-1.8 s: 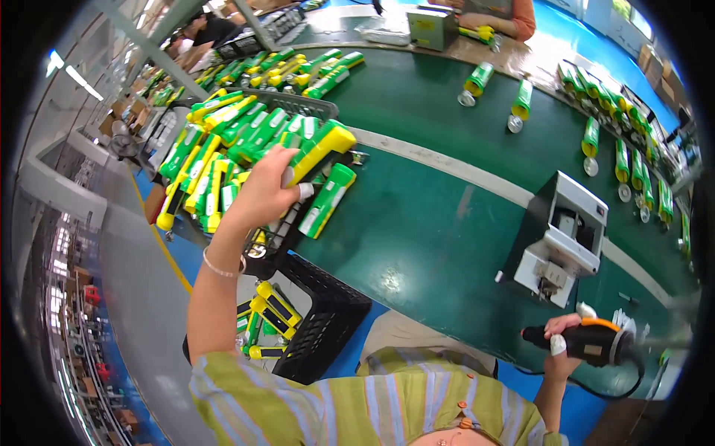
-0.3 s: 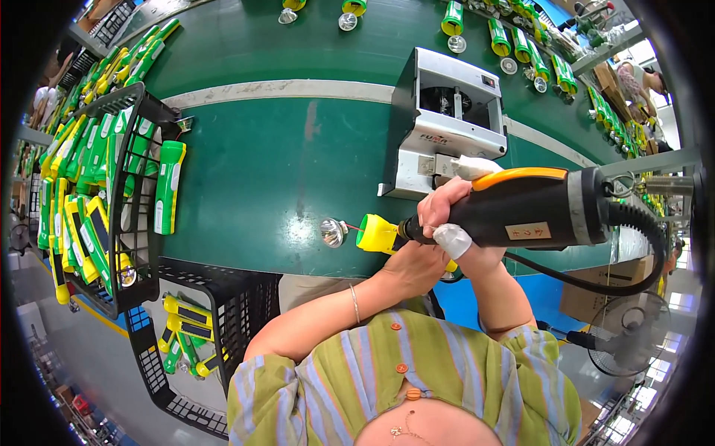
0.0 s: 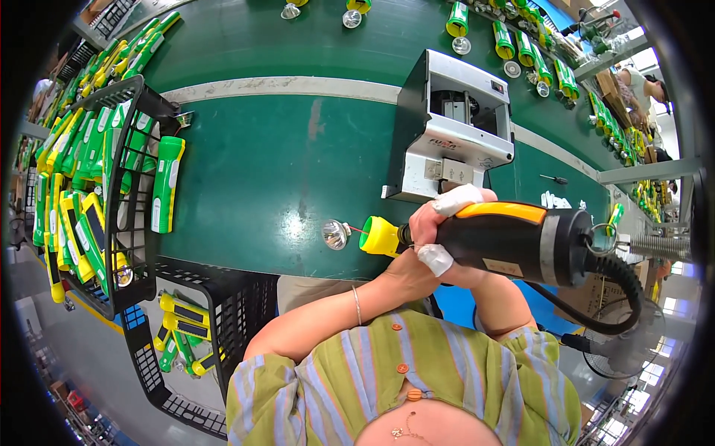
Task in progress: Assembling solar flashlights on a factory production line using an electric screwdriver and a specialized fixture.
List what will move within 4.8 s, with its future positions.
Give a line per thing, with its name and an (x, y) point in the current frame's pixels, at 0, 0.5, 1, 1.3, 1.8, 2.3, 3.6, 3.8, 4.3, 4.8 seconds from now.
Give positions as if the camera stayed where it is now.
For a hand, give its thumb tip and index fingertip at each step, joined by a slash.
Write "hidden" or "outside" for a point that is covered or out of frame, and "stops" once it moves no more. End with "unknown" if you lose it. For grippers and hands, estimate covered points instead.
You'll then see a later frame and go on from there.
black and orange electric screwdriver: (503, 241) (539, 230) (574, 203) (562, 264) (554, 211) (503, 275) (569, 188) (561, 221) (532, 222) (515, 219)
yellow and green solar flashlight: (404, 244) (408, 245) (412, 243) (412, 242) (413, 243) (408, 241) (371, 232) stops
left hand: (442, 268)/(454, 250) (440, 264)/(446, 244) (442, 262)/(447, 240) (445, 269)/(444, 247) (450, 262)/(449, 242) (462, 264)/(458, 236) (405, 247)/(404, 220) stops
right hand: (417, 250)/(434, 222) (481, 235)/(484, 222) (513, 202)/(518, 193) (517, 260)/(509, 239) (499, 213)/(502, 205) (424, 280)/(442, 258) (497, 187)/(505, 183) (487, 221)/(495, 210) (456, 227)/(470, 211) (445, 226)/(459, 218)

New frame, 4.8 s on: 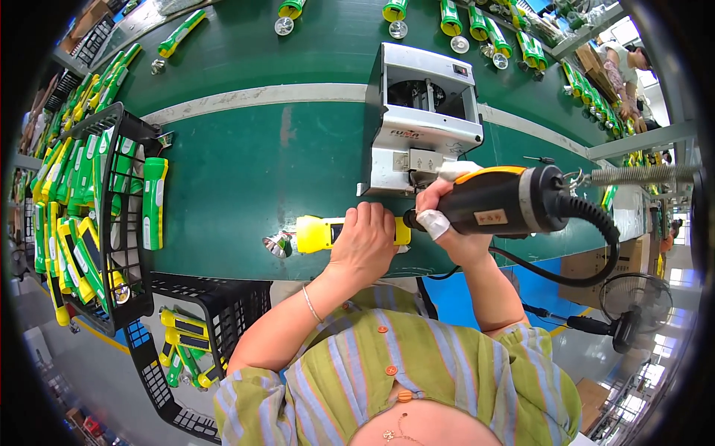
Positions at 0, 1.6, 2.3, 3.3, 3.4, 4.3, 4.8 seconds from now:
black and orange electric screwdriver: (492, 203) (498, 256) (485, 259) (491, 227) (496, 222) (513, 200) (507, 215)
yellow and green solar flashlight: (352, 233) (355, 233) (352, 232) (146, 111) (117, 78) (109, 73) (109, 73)
yellow and green solar flashlight: (182, 33) (182, 33) (182, 33) (182, 33) (182, 33) (177, 25) outside
left hand: (394, 245)/(382, 220) (393, 246)/(385, 221) (384, 238)/(381, 220) (157, 86)/(150, 61) (132, 61)/(120, 40) (178, 52)/(172, 49) (212, 31)/(241, 16)
right hand: (419, 218)/(432, 208) (424, 263)/(449, 229) (415, 269)/(440, 234) (458, 235)/(460, 206) (453, 236)/(465, 202) (474, 220)/(481, 184) (472, 227)/(483, 205)

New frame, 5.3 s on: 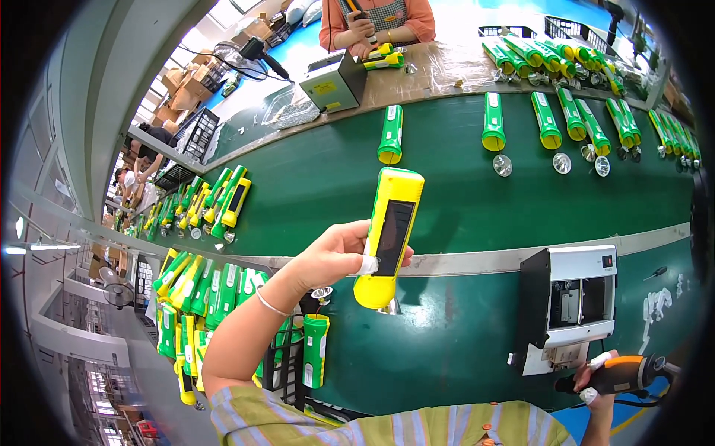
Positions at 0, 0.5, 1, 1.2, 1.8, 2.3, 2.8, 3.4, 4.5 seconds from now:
black and orange electric screwdriver: (614, 376) (610, 378) (614, 380) (617, 383) (618, 395) hidden (637, 334) (595, 372) (639, 382)
yellow and green solar flashlight: (389, 237) (366, 243) (257, 193) stops
yellow and green solar flashlight: (391, 134) (391, 134) (391, 134) (382, 133) (456, 367) (466, 395) (526, 379) stops
left hand: (376, 266)/(403, 231) (357, 252)/(375, 230) (363, 140)/(344, 131) (398, 152)/(374, 136) (434, 371)/(440, 349) (486, 392)/(492, 372) (550, 396)/(552, 375) stops
right hand: (584, 381)/(598, 366) (590, 381)/(595, 371) (583, 394)/(600, 368) (582, 398)/(601, 369) (616, 382)/(593, 396) (628, 413)/(622, 394) (580, 367)/(587, 355) (536, 397)/(545, 382) (586, 395)/(596, 377)

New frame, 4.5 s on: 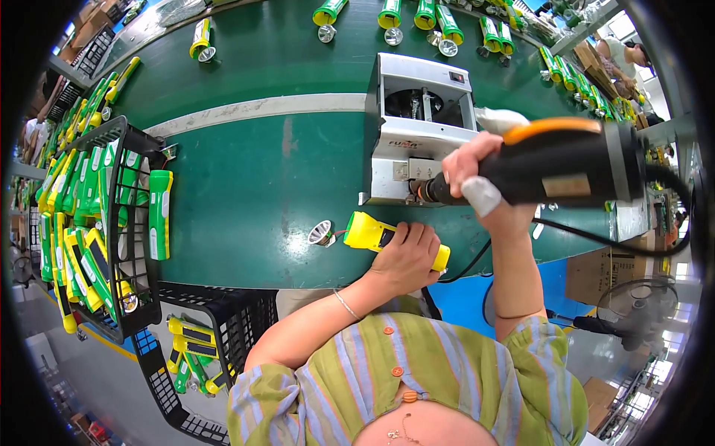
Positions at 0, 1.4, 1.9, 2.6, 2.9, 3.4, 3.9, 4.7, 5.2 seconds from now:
black and orange electric screwdriver: (542, 167) (479, 193) (526, 222) (501, 234) (484, 238) (447, 272) (548, 244) (522, 153) (526, 178)
yellow and green solar flashlight: (395, 242) (397, 239) (394, 242) (394, 240) (394, 240) (385, 243) (384, 245) (357, 246) (350, 243)
left hand: (435, 268)/(427, 239) (438, 267)/(437, 242) (385, 248)/(385, 240) (430, 284)/(437, 264) (430, 261)/(436, 239) (455, 279)/(450, 255) (415, 261)/(421, 235) (388, 256)/(382, 229) (385, 253)/(377, 227)
right hand: (460, 179)/(468, 169) (426, 217)/(426, 205) (501, 259)/(480, 222) (451, 258)/(444, 239) (410, 258)/(417, 241) (428, 268)/(398, 231) (492, 244)/(473, 234) (474, 147)/(468, 150) (462, 206)/(467, 193)

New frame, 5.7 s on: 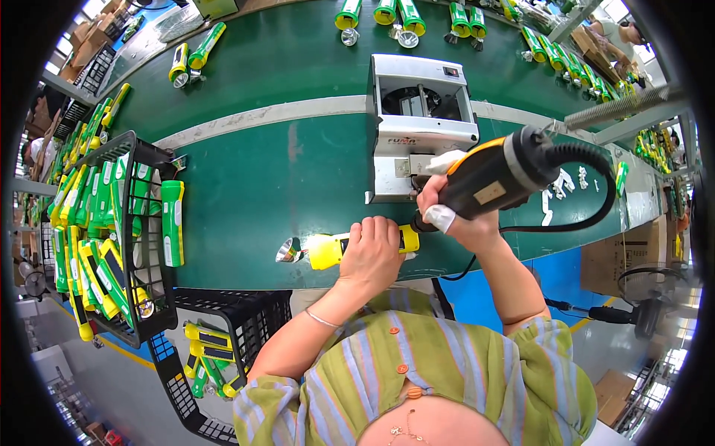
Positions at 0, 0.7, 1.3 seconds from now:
black and orange electric screwdriver: (492, 178) (489, 189) (529, 206)
right hand: (430, 210)/(438, 183) (440, 209)/(447, 197) (494, 227)/(476, 180)

